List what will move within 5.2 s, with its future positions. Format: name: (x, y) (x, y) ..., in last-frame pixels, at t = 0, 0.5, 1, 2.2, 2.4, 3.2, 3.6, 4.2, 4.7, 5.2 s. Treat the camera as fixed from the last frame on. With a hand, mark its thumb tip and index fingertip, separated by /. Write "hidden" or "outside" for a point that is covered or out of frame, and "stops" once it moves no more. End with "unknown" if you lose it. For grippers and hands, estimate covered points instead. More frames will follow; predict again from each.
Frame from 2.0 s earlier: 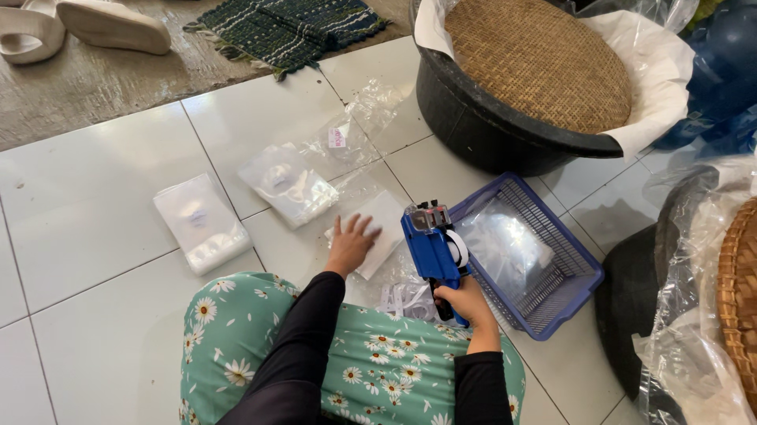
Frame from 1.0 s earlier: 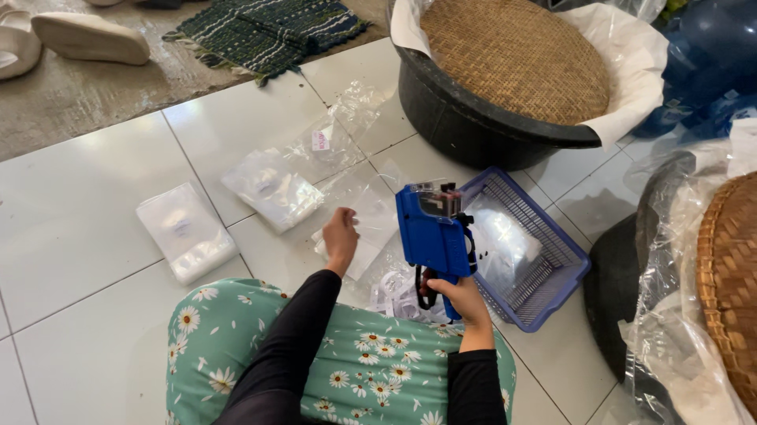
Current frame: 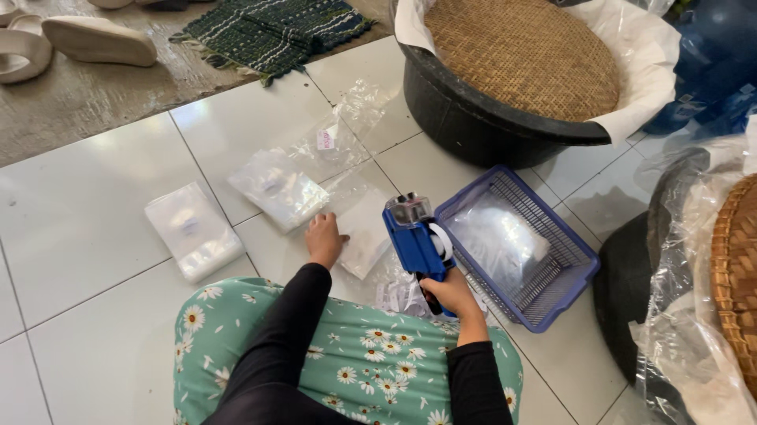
blue price label gun: (418, 244) (390, 244) (418, 262) (472, 226) (445, 230) (396, 242) (424, 257) (430, 243) (432, 240) (440, 234)
clear plastic bag: (361, 229) (361, 229) (368, 229) (512, 241) (502, 242) stops
left hand: (347, 237)/(334, 219) (349, 243)/(337, 222) (345, 236)/(335, 226) (437, 214)/(435, 202) (380, 225)/(370, 206) (342, 239)/(337, 222) (346, 238)/(339, 224) (378, 244)/(374, 219) (353, 231)/(338, 217) (357, 207)/(357, 211)
right hand: (424, 282)/(426, 279) (408, 280)/(415, 276) (437, 300)/(440, 300) (459, 275)/(454, 257) (441, 274)/(443, 260) (414, 279)/(419, 278) (440, 295)/(444, 294) (439, 287)/(441, 286) (438, 284)/(440, 284) (438, 284)/(433, 267)

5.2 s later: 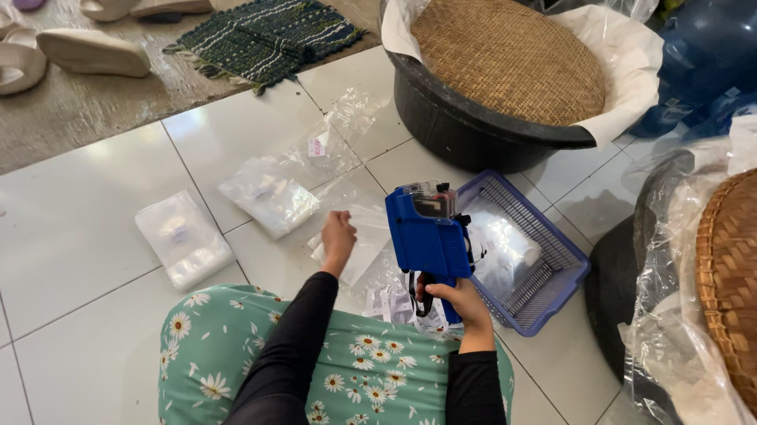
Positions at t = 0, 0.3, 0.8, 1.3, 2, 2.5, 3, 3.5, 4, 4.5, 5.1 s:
blue price label gun: (429, 238) (445, 234) (452, 232) (459, 232) (425, 236) (388, 252) (400, 262) (419, 252) (465, 235) (534, 251) (537, 251)
clear plastic bag: (369, 230) (483, 221) (495, 241) (503, 246) (491, 246) (491, 246) (491, 246) (491, 246) (491, 246) hidden hidden
clear plastic bag: hidden (353, 239) (353, 239) (353, 239) (353, 239) (353, 239) (353, 239) (354, 239) (412, 228) (471, 236) (486, 232)
left hand: (348, 213)/(349, 217) (420, 210)/(416, 202) (445, 232)/(448, 226) (459, 232)/(464, 230) (336, 243)/(314, 226) (337, 255)/(323, 235) (337, 253)/(328, 235) (324, 235)/(325, 240) (398, 212)/(400, 215) (448, 256)/(438, 239) (473, 220)/(469, 216)
right hand: (428, 288)/(423, 272) (439, 287)/(432, 270) (443, 281)/(435, 268) (448, 281)/(441, 268) (424, 284)/(421, 272) (403, 292)/(408, 289) (421, 299)/(423, 288) (427, 295)/(430, 290) (455, 291)/(448, 271) (505, 298)/(495, 282) (505, 297)/(497, 280)

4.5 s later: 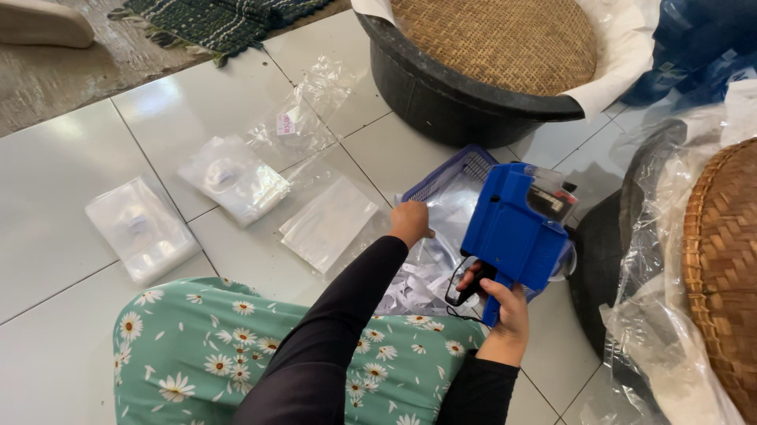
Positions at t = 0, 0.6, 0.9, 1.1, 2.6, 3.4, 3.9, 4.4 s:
blue price label gun: (517, 233) (520, 233) (487, 226) (439, 221) (398, 246) (405, 231) (412, 220) (414, 217)
clear plastic bag: (454, 216) (468, 212) (477, 224) stops
left hand: (431, 236)/(421, 219) (456, 199)/(452, 195) (424, 204)/(419, 182) (344, 211)/(335, 198) (329, 227)/(343, 215) (318, 225)/(299, 210) (305, 205)/(298, 206) (298, 210)/(302, 204)
right hand: (485, 283)/(477, 265) (486, 281)/(479, 263) (463, 277)/(458, 261) (430, 271)/(427, 260) (414, 287)/(418, 286) (414, 273)/(417, 272) (415, 267)/(415, 259) (415, 264)/(416, 255)

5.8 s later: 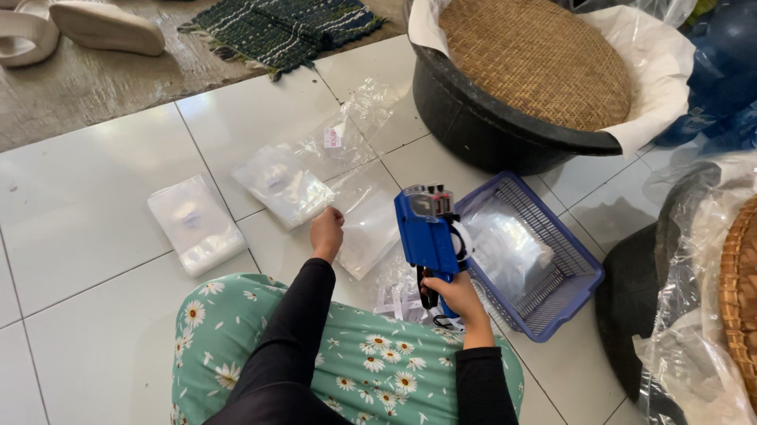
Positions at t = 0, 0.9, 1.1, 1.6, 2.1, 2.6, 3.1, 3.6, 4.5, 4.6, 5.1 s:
blue price label gun: (431, 236) (396, 244) (405, 252) (433, 252) (434, 249) (442, 237) (465, 237) (413, 241) (415, 265) (422, 264) (426, 259)
clear plastic bag: (367, 227) (364, 232) (364, 232) (364, 232) (364, 232) (380, 219) (498, 232) (503, 247) stops
left hand: (340, 217)/(339, 216) (345, 230)/(339, 228) (344, 228)/(339, 227) (383, 239)/(380, 211) (355, 233)/(335, 218) (360, 200)/(360, 202) (432, 200)/(429, 196) (350, 242)/(342, 221) (353, 230)/(362, 212) (363, 237)/(378, 220) (362, 237)/(370, 217)
right hand: (427, 280)/(426, 272) (412, 282)/(417, 283) (421, 292)/(425, 294) (446, 296)/(449, 298) (445, 294)/(448, 295) (443, 287)/(439, 273) (455, 287)/(450, 274) (423, 281)/(427, 282) (436, 303)/(439, 303) (440, 302)/(443, 302) (443, 299)/(446, 300)

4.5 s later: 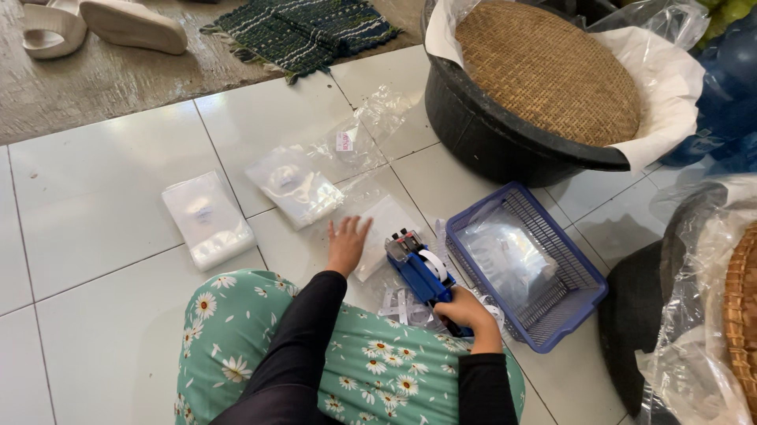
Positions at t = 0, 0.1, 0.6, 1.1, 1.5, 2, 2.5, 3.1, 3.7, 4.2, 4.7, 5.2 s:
blue price label gun: (420, 270) (426, 270) (431, 265) (431, 262) (436, 257) (465, 243) (443, 248) (402, 250) (419, 267) (431, 257) (438, 250) (443, 247)
clear plastic bag: (377, 236) (377, 236) (377, 236) (377, 236) (375, 229) (495, 221) (509, 257) stops
left hand: (359, 234)/(370, 216) (369, 240)/(385, 225) (368, 240)/(377, 221) (359, 239)/(344, 217) (343, 215)/(343, 215) (442, 217)/(441, 211) (365, 240)/(354, 212) (355, 245)/(355, 221) (357, 232)/(361, 211) (388, 256)/(383, 228) (354, 236)/(344, 225) (347, 227)/(339, 225)
right hand: (439, 310)/(441, 310) (443, 309)/(445, 309) (446, 306)/(448, 307) (447, 305)/(451, 308) (445, 299)/(447, 301) (458, 290)/(455, 279) (444, 291)/(443, 286) (416, 290)/(420, 292) (438, 308)/(441, 309) (444, 300)/(448, 303) (442, 293)/(443, 294) (443, 290)/(443, 287)

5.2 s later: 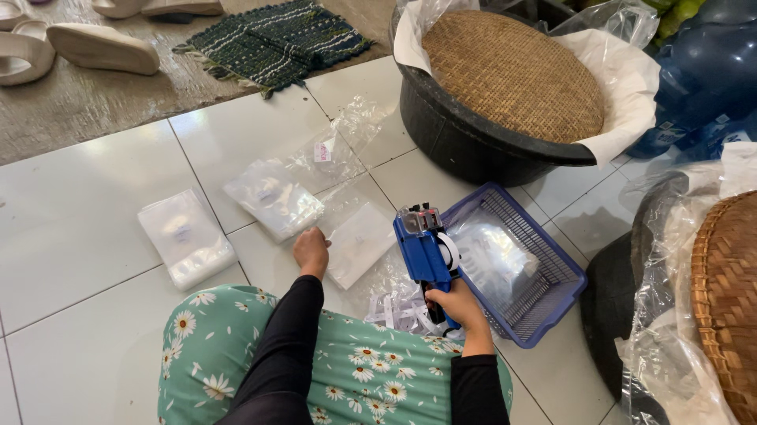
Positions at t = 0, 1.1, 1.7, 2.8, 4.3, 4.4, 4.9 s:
blue price label gun: (426, 250) (449, 244) (387, 253) (428, 252) (440, 242) (442, 243) (424, 248)
clear plastic bag: (357, 238) (485, 240) (494, 257) (494, 257) (494, 257) hidden hidden
clear plastic bag: hidden (353, 243) (353, 243) (353, 243) (416, 226) (478, 230) (494, 258)
left hand: (331, 237)/(323, 236) (420, 219)/(420, 221) (336, 248)/(329, 228) (379, 247)/(367, 217) (396, 216)/(401, 213) (419, 217)/(421, 213) (346, 249)/(341, 220)
right hand: (428, 293)/(429, 290) (440, 291)/(436, 279) (400, 293)/(404, 291) (432, 296)/(432, 294) (432, 288)/(430, 277) (435, 289)/(432, 277) (424, 292)/(425, 284)

